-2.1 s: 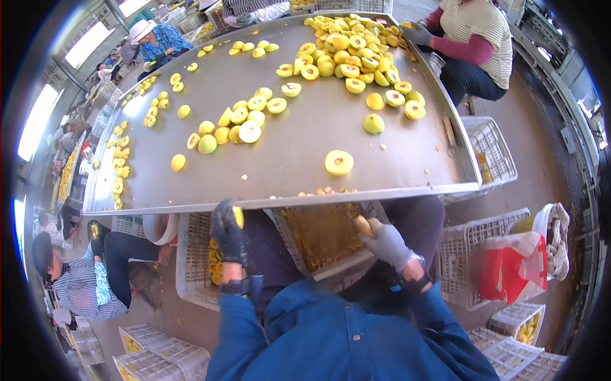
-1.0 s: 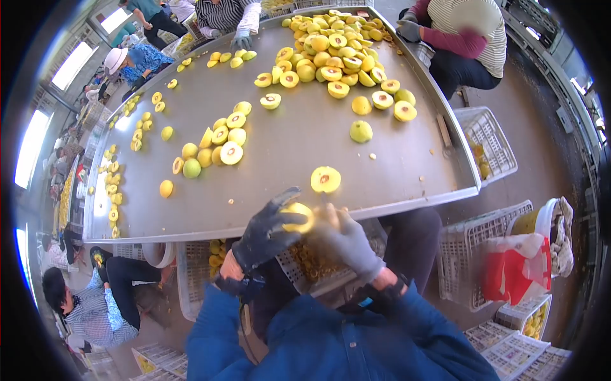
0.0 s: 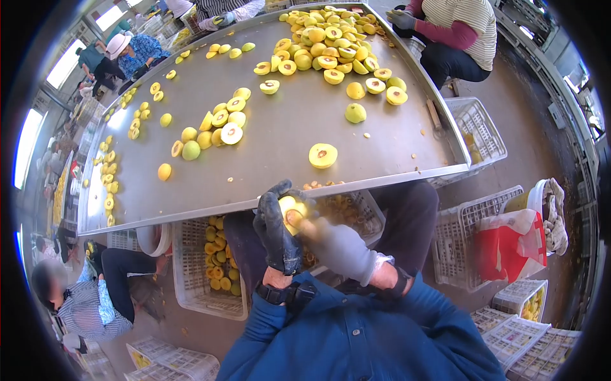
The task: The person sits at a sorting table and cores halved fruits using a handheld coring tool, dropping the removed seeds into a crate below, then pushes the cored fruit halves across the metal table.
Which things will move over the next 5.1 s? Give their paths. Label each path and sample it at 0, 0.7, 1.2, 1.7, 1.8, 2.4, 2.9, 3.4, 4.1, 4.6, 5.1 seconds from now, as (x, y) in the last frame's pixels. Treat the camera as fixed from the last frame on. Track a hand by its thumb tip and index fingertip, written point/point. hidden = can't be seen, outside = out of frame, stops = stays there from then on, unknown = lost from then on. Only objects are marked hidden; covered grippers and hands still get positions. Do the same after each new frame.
wooden-handled coring tool: (305, 227) (326, 228) (345, 230) (343, 234) (342, 233) (310, 186) (313, 221) (311, 228) (305, 226) (322, 238) (315, 243)
yellow peach half: (291, 213) (319, 208) (211, 230) hidden hidden hidden hidden hidden hidden hidden hidden
pale yellow peach half: (231, 133) (231, 133) (231, 133) (237, 135) (245, 137) (294, 209) (302, 217) (299, 219) (298, 216) (314, 228) (307, 228)
left hand: (267, 198)/(286, 186) (291, 180)/(322, 177) (205, 222)/(200, 215) (236, 136)/(230, 122) (246, 139)/(240, 125) (300, 208)/(287, 188) (278, 207)/(296, 185) (278, 214)/(285, 189) (281, 206)/(289, 190) (299, 212)/(320, 208) (291, 204)/(308, 202)
right hand: (311, 242)/(303, 227) (333, 242)/(331, 255) (343, 235)/(353, 232) (340, 238)/(349, 234) (340, 240)/(348, 235) (305, 205)/(313, 192) (315, 240)/(327, 232) (310, 255)/(314, 236) (311, 245)/(314, 234) (326, 256)/(332, 245) (318, 259)/(322, 250)

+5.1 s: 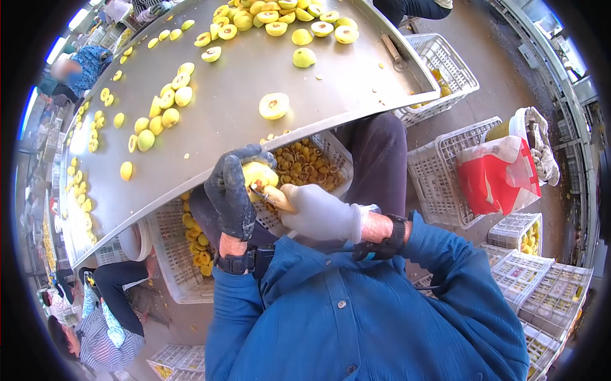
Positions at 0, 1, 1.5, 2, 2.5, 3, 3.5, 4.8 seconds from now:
wooden-handled coring tool: (277, 197) (275, 206) (320, 171) (318, 183) hidden hidden hidden (305, 179)
pale yellow peach half: (258, 179) (244, 189) (202, 197) hidden hidden hidden hidden hidden
yellow peach half: (157, 126) (157, 126) (157, 126) (157, 126) (166, 119) (228, 145) stops
golden peach half: (170, 117) (170, 117) (170, 117) (170, 117) (183, 113) (248, 127) stops
yellow peach half: (183, 96) (183, 96) (183, 96) (183, 96) (183, 96) (187, 97) (213, 125) (213, 125)
yellow peach half: (155, 107) (155, 107) (155, 107) (155, 107) (155, 107) (154, 108) (189, 133) hidden
peach half with pit: (180, 81) (180, 81) (180, 81) (180, 81) (180, 81) (181, 80) (192, 91) (192, 91)
left hand: (232, 156)/(256, 151) (208, 170)/(248, 162) (174, 198)/(189, 175) (149, 172)/(138, 165) (175, 125)/(161, 119) (180, 81)/(171, 81) (179, 130)/(169, 114) (350, 43)/(346, 25)
right hand: (284, 214)/(287, 204) (278, 222)/(276, 211) (320, 178)/(326, 171) (320, 193)/(314, 180) (313, 198)/(318, 188) (327, 199)/(325, 190) (317, 195)/(320, 191) (306, 186)/(310, 180)

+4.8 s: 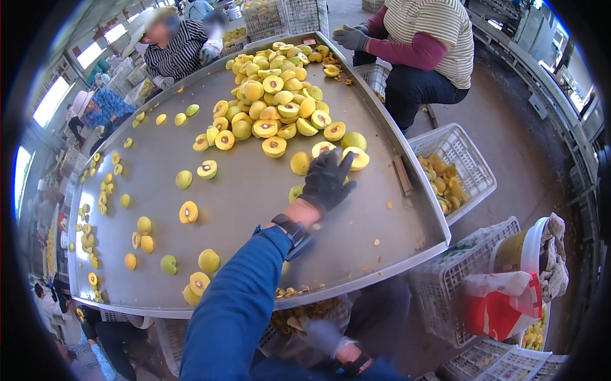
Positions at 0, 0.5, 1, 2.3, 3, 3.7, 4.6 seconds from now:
green peach half: (169, 265) (169, 265) (169, 265) (154, 270) (141, 282) hidden (107, 262)
yellow-green peach half: (184, 179) (184, 179) (184, 179) (183, 230) hidden hidden hidden
pale peach half with pit: (206, 170) (206, 170) (206, 170) (190, 242) (140, 240) hidden hidden
orange-yellow peach half: (131, 261) (131, 261) (131, 261) (131, 261) (130, 265) (113, 270) (113, 270)
peach half with pit: (136, 240) (136, 240) (136, 240) (136, 240) (120, 247) (117, 272) hidden
yellow peach half: (144, 225) (144, 225) (144, 225) (144, 225) (124, 228) hidden hidden
golden peach half: (147, 244) (147, 244) (147, 244) (147, 244) (127, 237) hidden hidden
left hand: (354, 184)/(351, 157) (325, 182)/(320, 152) (158, 236)/(144, 225) (199, 249)/(197, 233) (146, 242)/(140, 231) (128, 287)/(121, 281) (251, 116)/(242, 106)
right hand: (296, 331)/(301, 324) (291, 336)/(299, 329) (304, 332)/(300, 320) (306, 330)/(309, 320) (289, 320)/(293, 311) (308, 330)/(311, 322) (300, 325)/(304, 317)

